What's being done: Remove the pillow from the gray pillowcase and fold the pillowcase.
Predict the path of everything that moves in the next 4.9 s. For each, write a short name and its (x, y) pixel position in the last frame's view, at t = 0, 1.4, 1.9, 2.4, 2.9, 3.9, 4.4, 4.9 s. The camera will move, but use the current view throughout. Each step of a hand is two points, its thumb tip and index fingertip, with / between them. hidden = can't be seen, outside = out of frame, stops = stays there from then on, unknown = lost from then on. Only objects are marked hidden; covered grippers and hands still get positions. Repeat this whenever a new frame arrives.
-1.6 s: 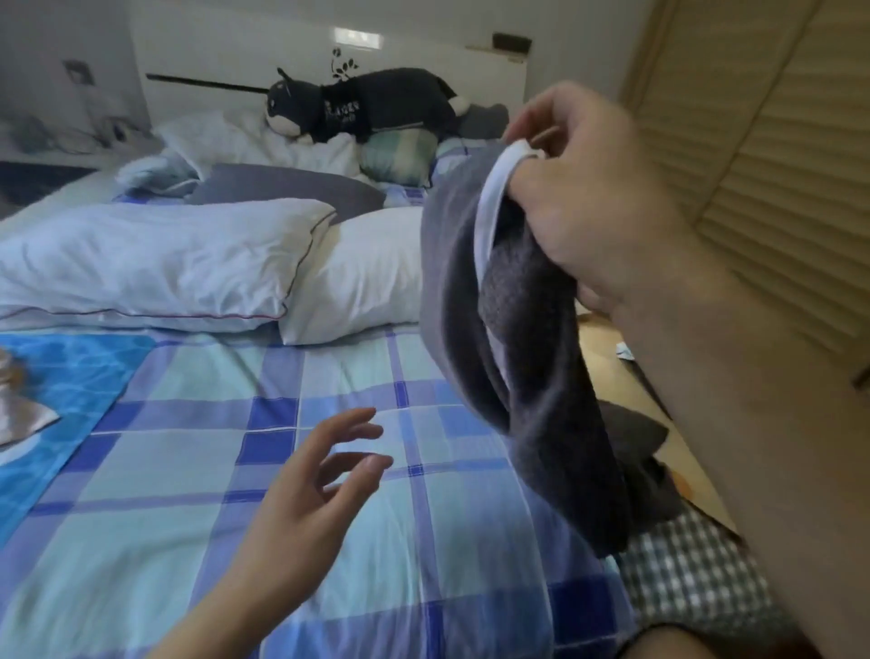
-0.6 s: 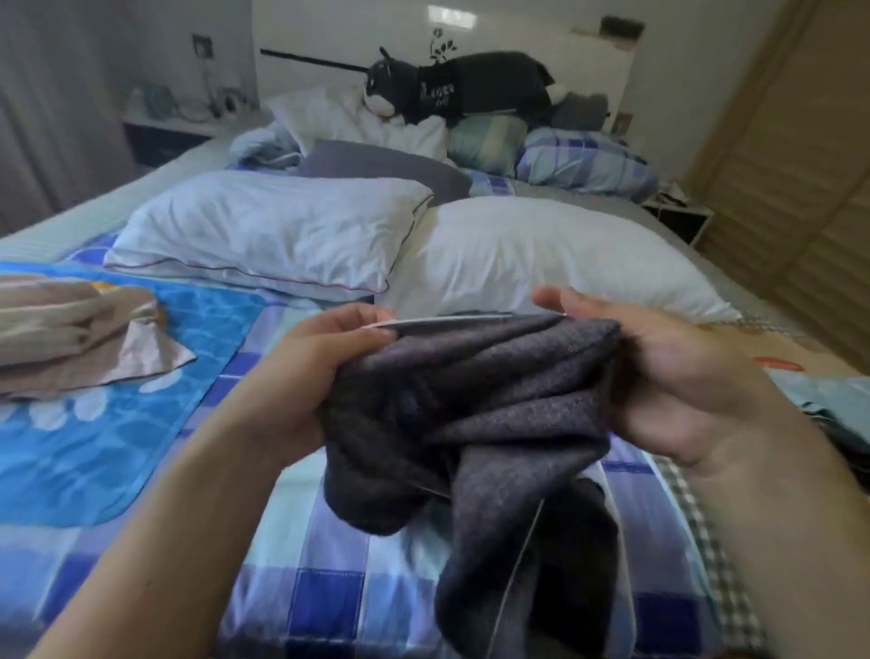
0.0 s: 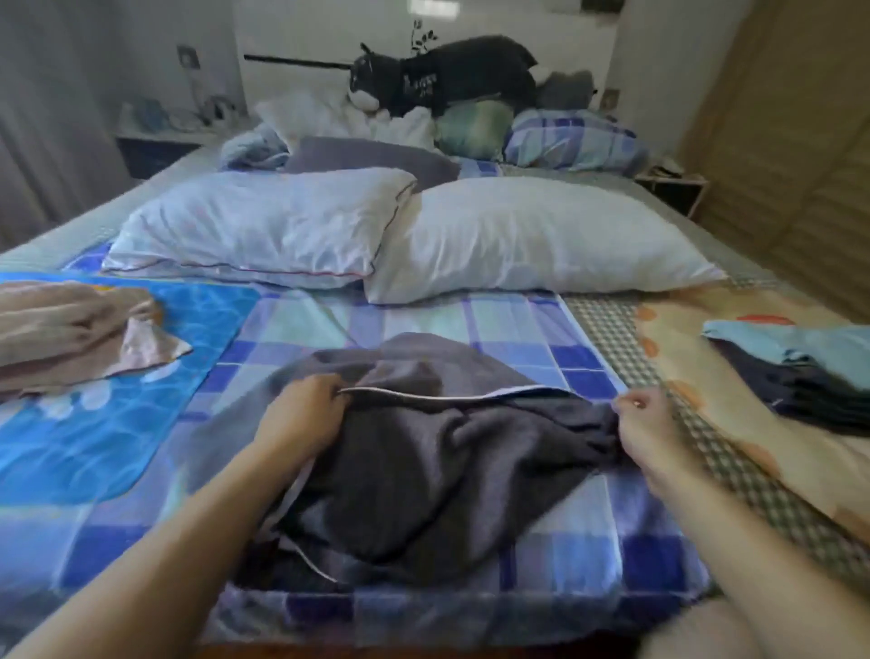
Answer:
gray zippered pillowcase: (421, 462) (425, 471) (448, 456) (449, 453) (452, 447) (478, 344) outside (535, 310)
left hand: (345, 393)/(346, 398) (397, 351)/(411, 366) (321, 406)/(326, 348) (407, 416)/(422, 391) (414, 425)/(414, 369) (354, 192)/(378, 170) outside outside
right hand: (612, 410)/(609, 415) (591, 392)/(583, 383) (555, 310)/(523, 309) (467, 429)/(464, 413) (554, 413)/(563, 418) (710, 307)/(698, 278) outside (639, 29)/(629, 30)

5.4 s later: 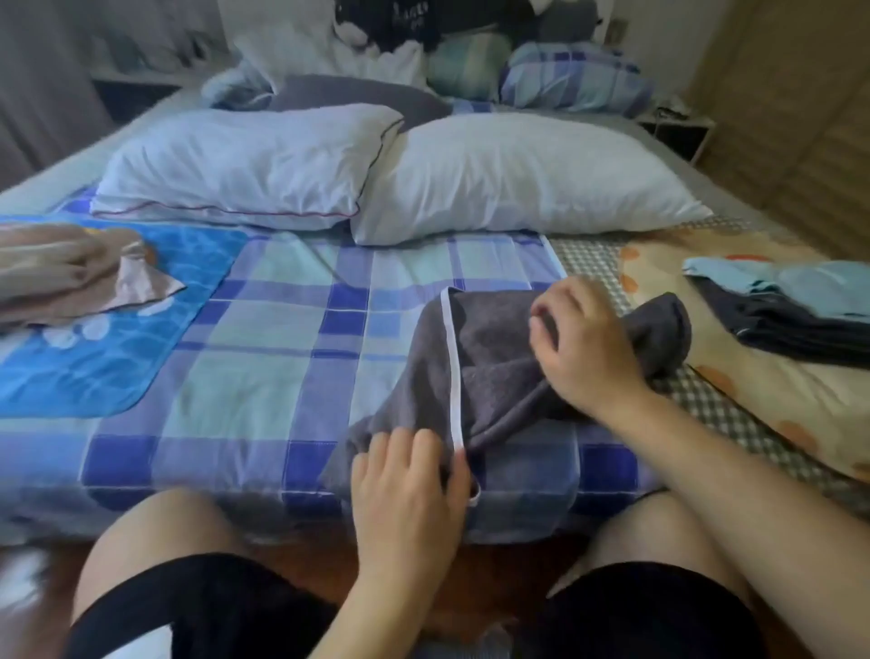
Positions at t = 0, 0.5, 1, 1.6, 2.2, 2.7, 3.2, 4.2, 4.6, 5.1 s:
gray zippered pillowcase: (489, 374) (473, 361) (480, 349) (421, 335) (428, 348) outside (454, 119) (426, 288) (418, 282) (473, 319)
left hand: (455, 457)/(432, 472) (342, 402)/(335, 411) (310, 326)/(317, 313) (269, 339)/(253, 305) (244, 340)/(258, 332) outside (478, 135)/(499, 135) (488, 417)/(498, 378) (447, 400)/(445, 387) (373, 411)/(382, 396)
right hand: (540, 320)/(540, 313) (499, 337)/(495, 338) (603, 329)/(594, 305) (449, 344)/(460, 314) (472, 262)/(462, 266) outside (640, 113)/(632, 109) (556, 410)/(555, 399) (578, 374)/(572, 371) (659, 383)/(684, 384)

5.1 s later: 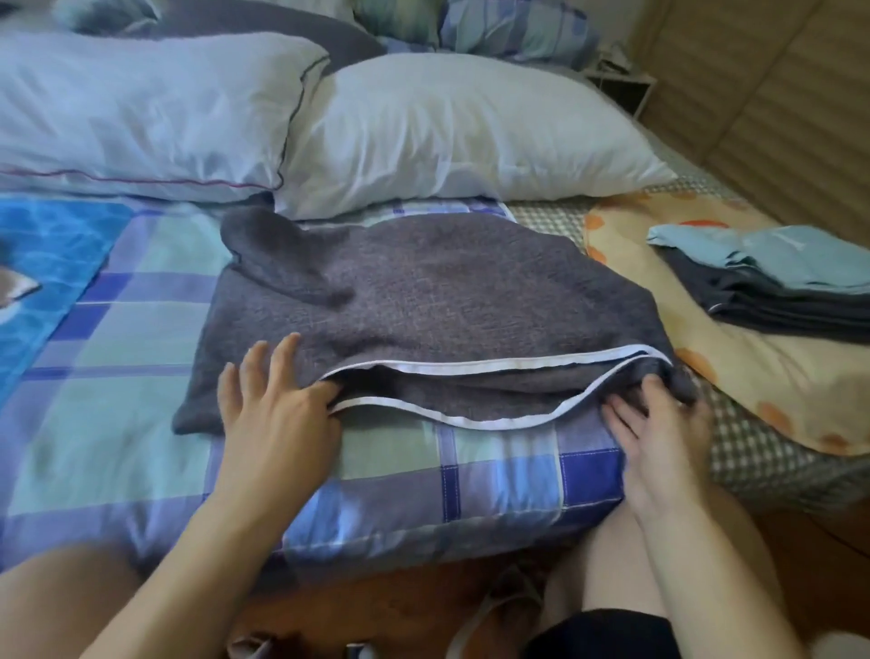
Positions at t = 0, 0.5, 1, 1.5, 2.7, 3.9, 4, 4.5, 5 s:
gray zippered pillowcase: (435, 312) (455, 316) (423, 326) (429, 327) (403, 331) (405, 333) (365, 333) (330, 339) outside
left hand: (318, 437)/(328, 414) (199, 399)/(184, 415) (170, 405)/(173, 410) (196, 411)/(195, 425) (413, 416)/(409, 421) (185, 475)/(190, 405) (187, 447)/(208, 386) (288, 454)/(279, 378) outside
right hand: (649, 376)/(671, 372) (389, 442)/(366, 444) (203, 470)/(226, 428) (222, 439)/(226, 465) (468, 414)/(472, 438) (638, 261)/(633, 253) (486, 225)/(478, 224) (412, 409)/(430, 321) outside

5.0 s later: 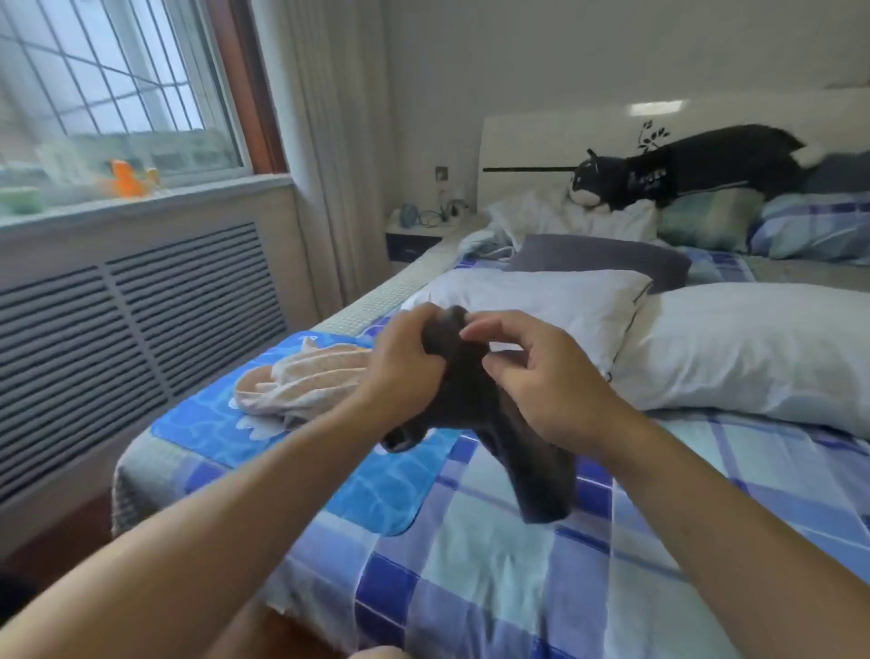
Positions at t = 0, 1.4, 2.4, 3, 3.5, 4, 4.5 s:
gray zippered pillowcase: (476, 401) hidden hidden (348, 415) stops
gray zippered pillowcase: (598, 257) (590, 255) (612, 215) (731, 477) (731, 503) (749, 509) (745, 536)
left hand: (442, 353)/(445, 335) (599, 324)/(588, 319) (601, 316)/(599, 308) (572, 474)/(561, 479) outside/(534, 607) (463, 499)/(467, 486) (522, 573)/(505, 572)
right hand: (491, 357)/(463, 340) (678, 275)/(679, 273) (690, 119)/(683, 146) outside outside (716, 651)/(694, 631) (511, 623)/(533, 626)

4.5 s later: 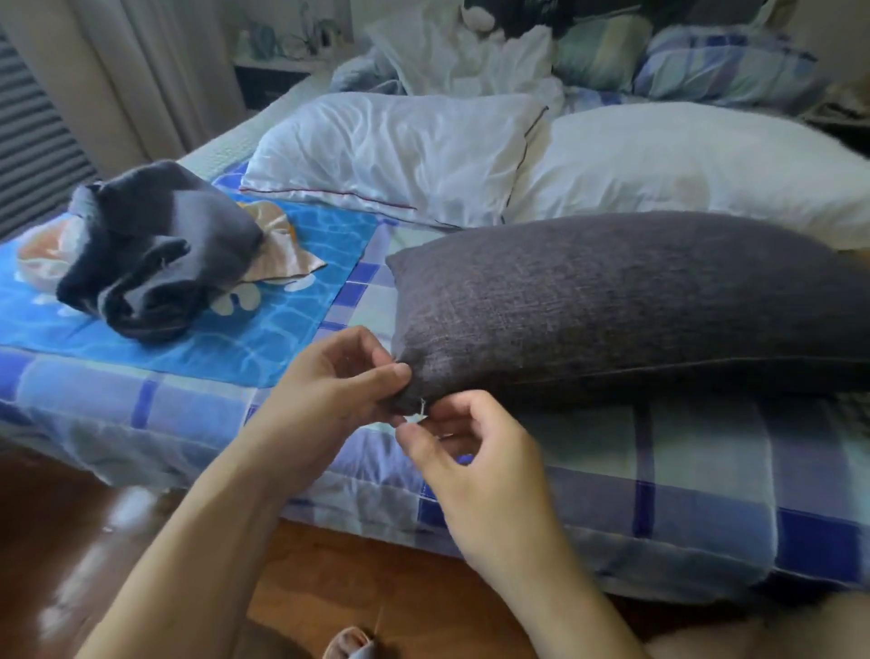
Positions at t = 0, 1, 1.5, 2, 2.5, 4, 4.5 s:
gray zippered pillowcase: (625, 306) (615, 319) (622, 318) (593, 298) (652, 299) (724, 251) (743, 340)
white pillow with red piping: hidden (645, 417) (526, 427) (538, 426) (755, 405) (716, 332) (748, 505)
left hand: (409, 376)/(390, 379) (420, 419)/(434, 400) (649, 429)/(660, 407) (698, 391)/(711, 359) (609, 412)/(627, 334) (419, 295)/(462, 241) (514, 434)/(465, 347)
right hand: (398, 424)/(423, 423) (830, 402)/(832, 422) (861, 370)/outside outside outside outside/(793, 362) (556, 531)/(556, 483)

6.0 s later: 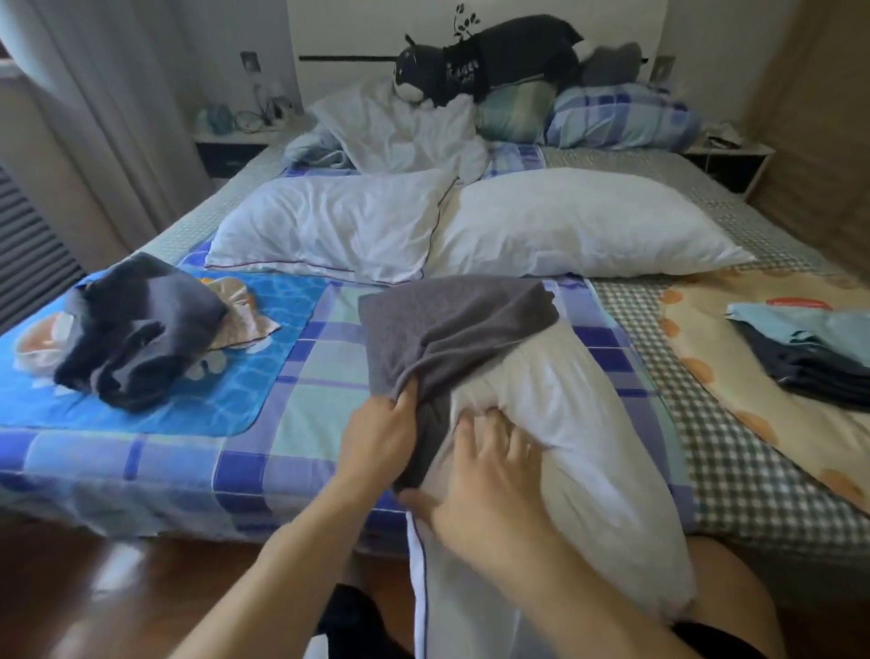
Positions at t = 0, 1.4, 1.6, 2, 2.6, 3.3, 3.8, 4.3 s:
gray zippered pillowcase: (442, 333) (323, 424) (329, 422) (321, 451) (405, 416) (405, 416) (405, 416) (343, 411)
white pillow with red piping: (564, 476) (534, 414) (511, 329) (557, 365) (665, 216) (383, 23) (370, 148) (385, 161)
left hand: (408, 376)/(407, 421) (310, 350)/(316, 345) (261, 349)/(259, 341) (345, 387)/(345, 388) (475, 197)/(473, 211) (241, 76)/(218, 51) (317, 314)/(320, 307) (246, 427)/(232, 426)
right hand: (402, 488)/(469, 415) (452, 442)/(432, 416) (521, 267)/(508, 274) (616, 445)/(565, 379) (773, 210)/(774, 174) (430, 94)/(412, 64) (436, 215)/(431, 183) (464, 340)/(453, 348)

